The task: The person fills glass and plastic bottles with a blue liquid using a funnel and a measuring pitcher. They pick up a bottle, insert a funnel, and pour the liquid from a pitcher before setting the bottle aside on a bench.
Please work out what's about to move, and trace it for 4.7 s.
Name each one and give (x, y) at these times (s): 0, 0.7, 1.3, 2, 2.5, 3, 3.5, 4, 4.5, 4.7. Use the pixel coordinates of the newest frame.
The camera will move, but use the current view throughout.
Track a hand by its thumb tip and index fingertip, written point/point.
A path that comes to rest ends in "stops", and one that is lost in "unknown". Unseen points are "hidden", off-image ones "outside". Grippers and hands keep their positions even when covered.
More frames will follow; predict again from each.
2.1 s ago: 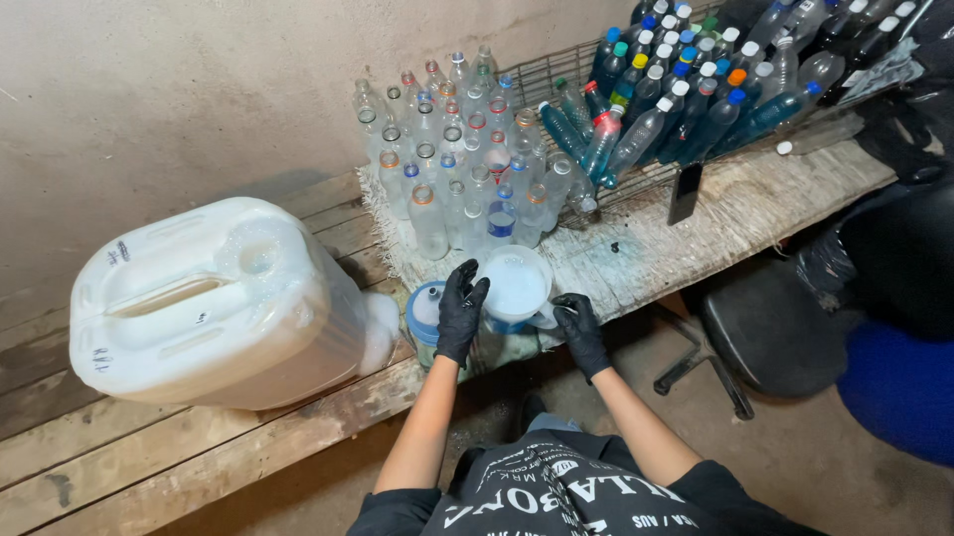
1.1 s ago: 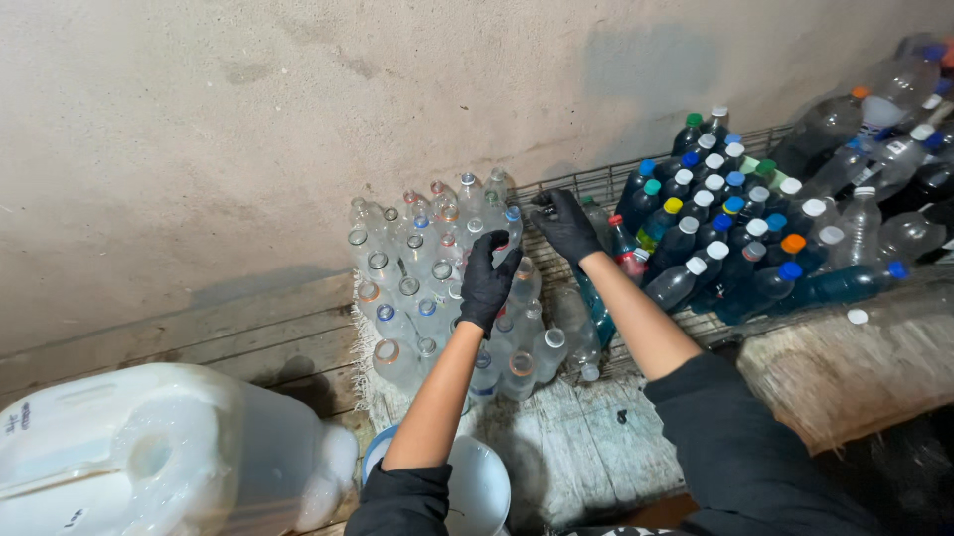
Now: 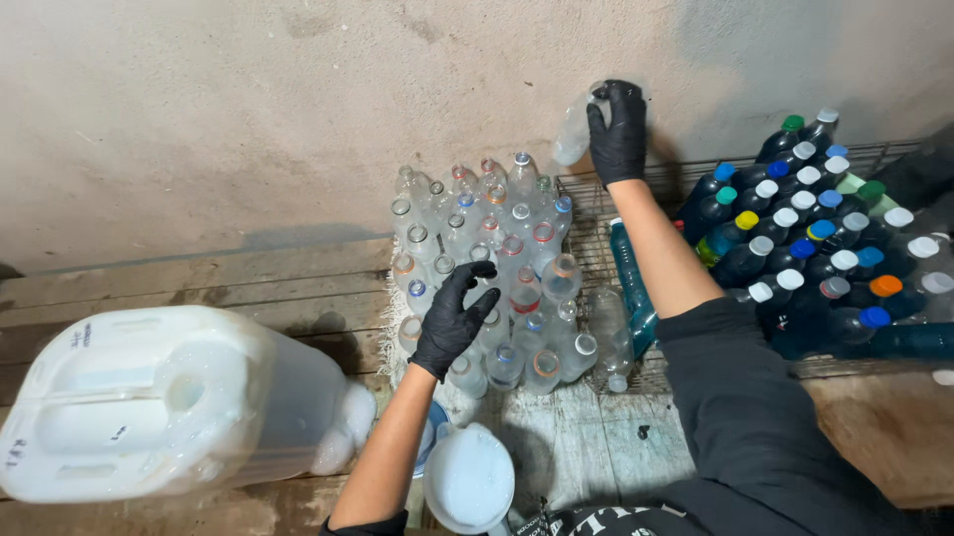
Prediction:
blue plastic funnel: (431, 432) (431, 432) (408, 427) (396, 381) (358, 374) (378, 398) (371, 431) (357, 451) (383, 435) (377, 439)
clear glass bottle: (578, 128) (452, 345) (394, 480) outside (409, 485) (404, 465) (414, 458) (381, 509) (396, 495) (393, 500)
left hand: (494, 291)/(492, 269) (412, 387)/(407, 366) (396, 433)/(388, 423) (380, 411)/(381, 398) (403, 420)/(388, 385) (402, 440)/(368, 389) (381, 477)/(320, 405) (368, 511)/(286, 424) (391, 496)/(321, 406) (383, 499)/(314, 414)
right hand: (596, 106)/(597, 94) (494, 309)/(508, 297) (407, 461)/(409, 442) (401, 512)/(408, 475) (386, 463)/(405, 433) (388, 436)/(398, 410) (399, 439)/(411, 404) (411, 521)/(419, 476) (518, 480)/(539, 468) (500, 479)/(521, 466)

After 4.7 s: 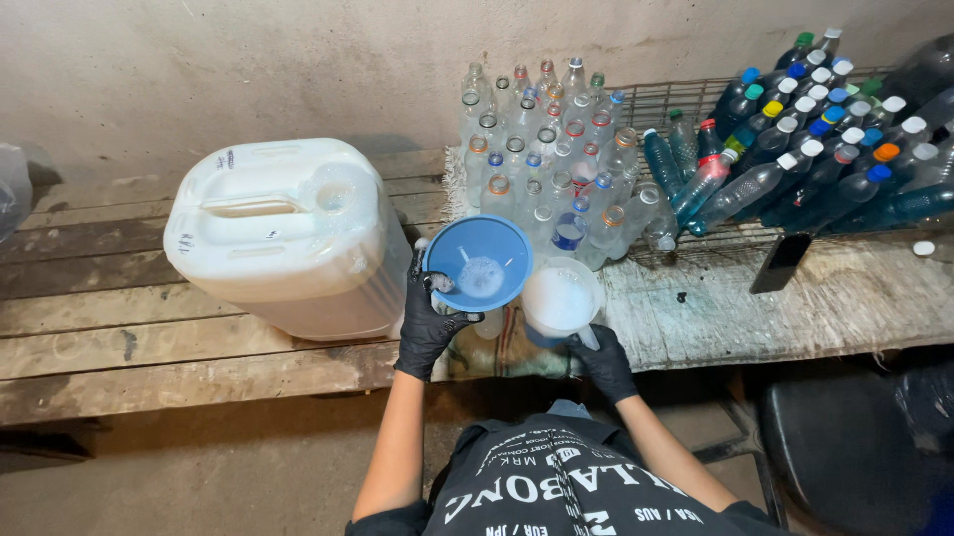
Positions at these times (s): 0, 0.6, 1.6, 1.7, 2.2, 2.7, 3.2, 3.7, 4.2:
translucent measuring pitcher: (560, 304) (583, 299) (594, 289) (594, 292) (586, 297) (590, 290) (598, 297) stops
left hand: (485, 316)/(421, 245) (474, 319)/(411, 248) (506, 313)/(437, 239) (506, 317)/(437, 240) (506, 322)/(441, 240) (499, 310)/(444, 245) (494, 301)/(439, 238) (492, 303)/(425, 234) (490, 299)/(425, 232)
right hand: (563, 334)/(578, 330) (610, 313)/(613, 316) (627, 256)/(642, 254) (623, 260)/(640, 256) (610, 257)/(631, 251) (606, 242)/(629, 239) (619, 242)/(639, 247) (607, 243)/(629, 239) (610, 240)/(629, 234)

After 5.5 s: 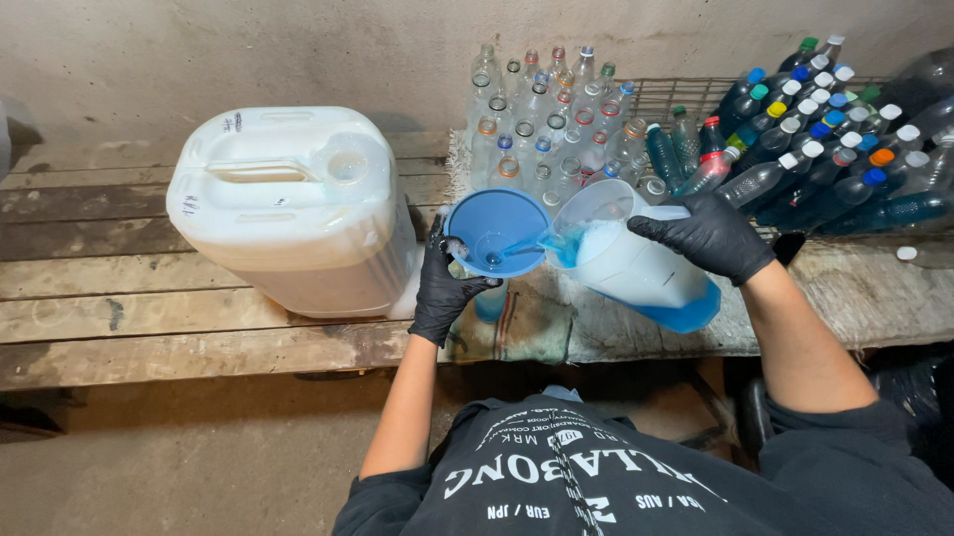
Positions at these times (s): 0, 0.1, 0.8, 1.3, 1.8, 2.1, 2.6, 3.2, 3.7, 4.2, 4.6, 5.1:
blue plastic funnel: (498, 237) (498, 236) (492, 235) (493, 240) (495, 242) (497, 243) (525, 234) (586, 260) (582, 260) stops
translucent measuring pitcher: (632, 255) (630, 254) (599, 260) (560, 272) (569, 286) stops
clear glass bottle: (489, 302) (489, 303) (491, 298) (492, 300) (492, 299) (493, 299) (492, 291) (497, 290) (490, 257) (559, 144) (648, 49) outside
left hand: (499, 278)/(440, 207) (499, 281)/(441, 209) (484, 280)/(433, 215) (490, 288)/(446, 224) (497, 287)/(444, 219) (497, 280)/(440, 217) (516, 303)/(492, 256) (520, 299)/(499, 268) (513, 263)/(485, 231) (581, 163)/(547, 119) (645, 90)/(625, 44) (614, 77)/(599, 52)
right hand: (630, 224)/(647, 230) (629, 219)/(647, 225) (639, 249)/(639, 268) (587, 300)/(578, 275) (608, 283)/(612, 280) (567, 275)/(584, 233) (553, 264)/(554, 250) (598, 292)/(604, 281) (623, 269)/(635, 244) (589, 147)/(608, 96) (642, 46)/(652, 17) outside

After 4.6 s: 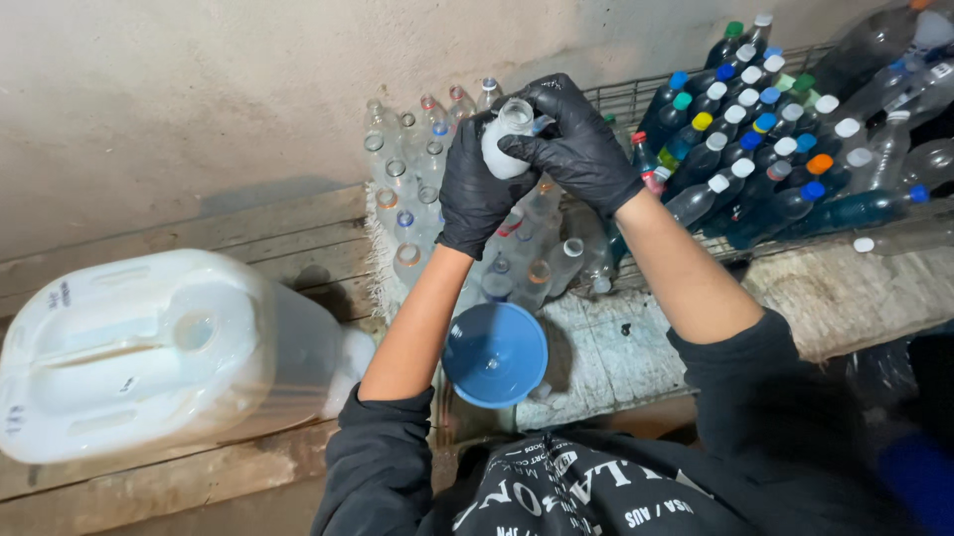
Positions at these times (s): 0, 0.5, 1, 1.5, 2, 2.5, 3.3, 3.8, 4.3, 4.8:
blue plastic funnel: (495, 354) (495, 354) (495, 354) (495, 354) (495, 354) (495, 354) (495, 354) (495, 354) (497, 349) (481, 329)
clear glass bottle: (508, 146) (560, 40) (523, 73) (507, 109) stops
clear glass bottle with green neck ring: hidden hidden hidden hidden hidden (520, 99) (477, 195) (411, 325) (425, 347) (450, 358)
left hand: (532, 162)/(498, 117) (511, 127)/(490, 100) (497, 141)/(484, 119) (490, 166)/(477, 141) (487, 167)/(474, 142) (476, 174)/(464, 145) (472, 239)/(434, 177) (440, 352)/(400, 286) (452, 359)/(412, 317) (472, 373)/(447, 330)
right hand: (503, 139)/(508, 104) (556, 31)/outside (523, 66)/(522, 38) (498, 107)/(504, 88) (502, 85)/(513, 75) (513, 84)/(519, 67) (500, 151)/(496, 113) (470, 358)/(472, 302) (517, 389)/(515, 367) (502, 371)/(505, 360)

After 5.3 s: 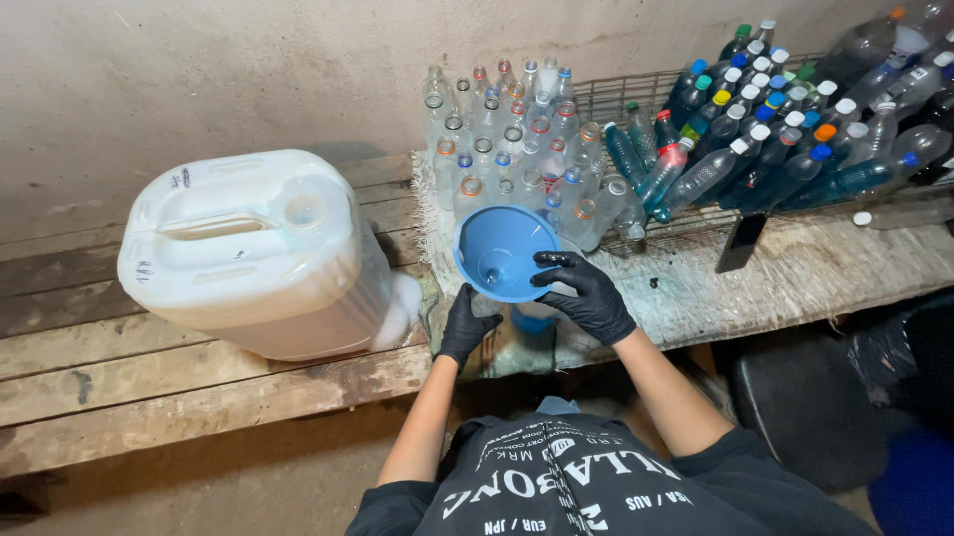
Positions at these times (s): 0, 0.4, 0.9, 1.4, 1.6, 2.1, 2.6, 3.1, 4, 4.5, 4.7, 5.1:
blue plastic funnel: (507, 256) (490, 256) (477, 266) (473, 266) (471, 267) (478, 265) (477, 264) (478, 263) (479, 263) (480, 262) (480, 258) (479, 253)
translucent measuring pitcher: (537, 304) (537, 304) (537, 304) (542, 281) (539, 282) (591, 256) (606, 251) (617, 245) stops
clear glass bottle with green neck ring: (484, 305) (479, 315) stops
left hand: (507, 316)/(482, 281) (481, 312)/(414, 251) (485, 314)/(439, 263) (475, 318)/(428, 261) (473, 317)/(430, 266) (475, 308)/(433, 274) (479, 308)/(437, 273) (481, 309)/(439, 272) (483, 310)/(438, 274) (483, 305)/(440, 271) (482, 303)/(439, 270) (480, 292)/(438, 265)
right hand: (536, 294)/(533, 278) (524, 287)/(524, 246) (574, 282)/(596, 253) (556, 292)/(562, 283) (556, 288)/(565, 279) (631, 246)/(632, 244) (608, 221)/(623, 188) (606, 214)/(611, 179) (598, 217)/(604, 177) stops

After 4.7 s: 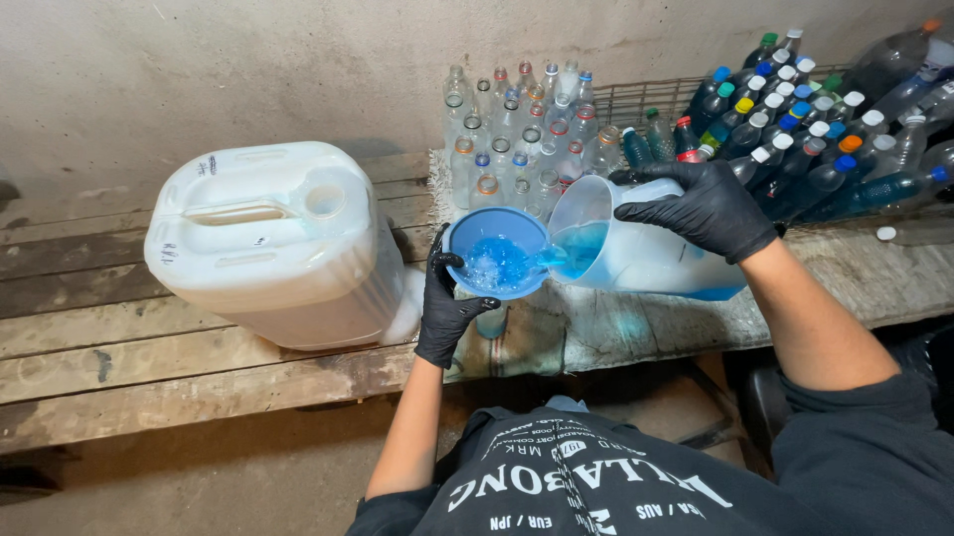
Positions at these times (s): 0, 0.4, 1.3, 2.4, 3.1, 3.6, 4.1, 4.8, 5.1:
blue plastic funnel: (498, 255) (498, 249) (498, 250) (500, 250) (499, 252) (500, 254) (509, 257) (572, 225) (631, 208)
translucent measuring pitcher: (641, 238) (640, 236) (638, 239) (615, 257) (567, 276) stops
clear glass bottle with green neck ring: (490, 319) (490, 316) (491, 317) (493, 315) (495, 315) (496, 316) (495, 316) (520, 280) (522, 266)
left hand: (499, 299)/(457, 265) (497, 289)/(456, 260) (498, 290)/(455, 262) (496, 290)/(456, 263) (498, 295)/(457, 259) (499, 297)/(459, 262) (493, 302)/(456, 250) (545, 273)/(531, 256) (538, 263)/(528, 246)
right hand: (622, 216)/(632, 174) (618, 211)/(628, 170) (620, 213)/(626, 171) (650, 234)/(657, 241) (588, 314)/(583, 290) (600, 279)/(619, 251) (537, 289)/(540, 268) (588, 266)/(598, 244) (642, 253)/(655, 237)

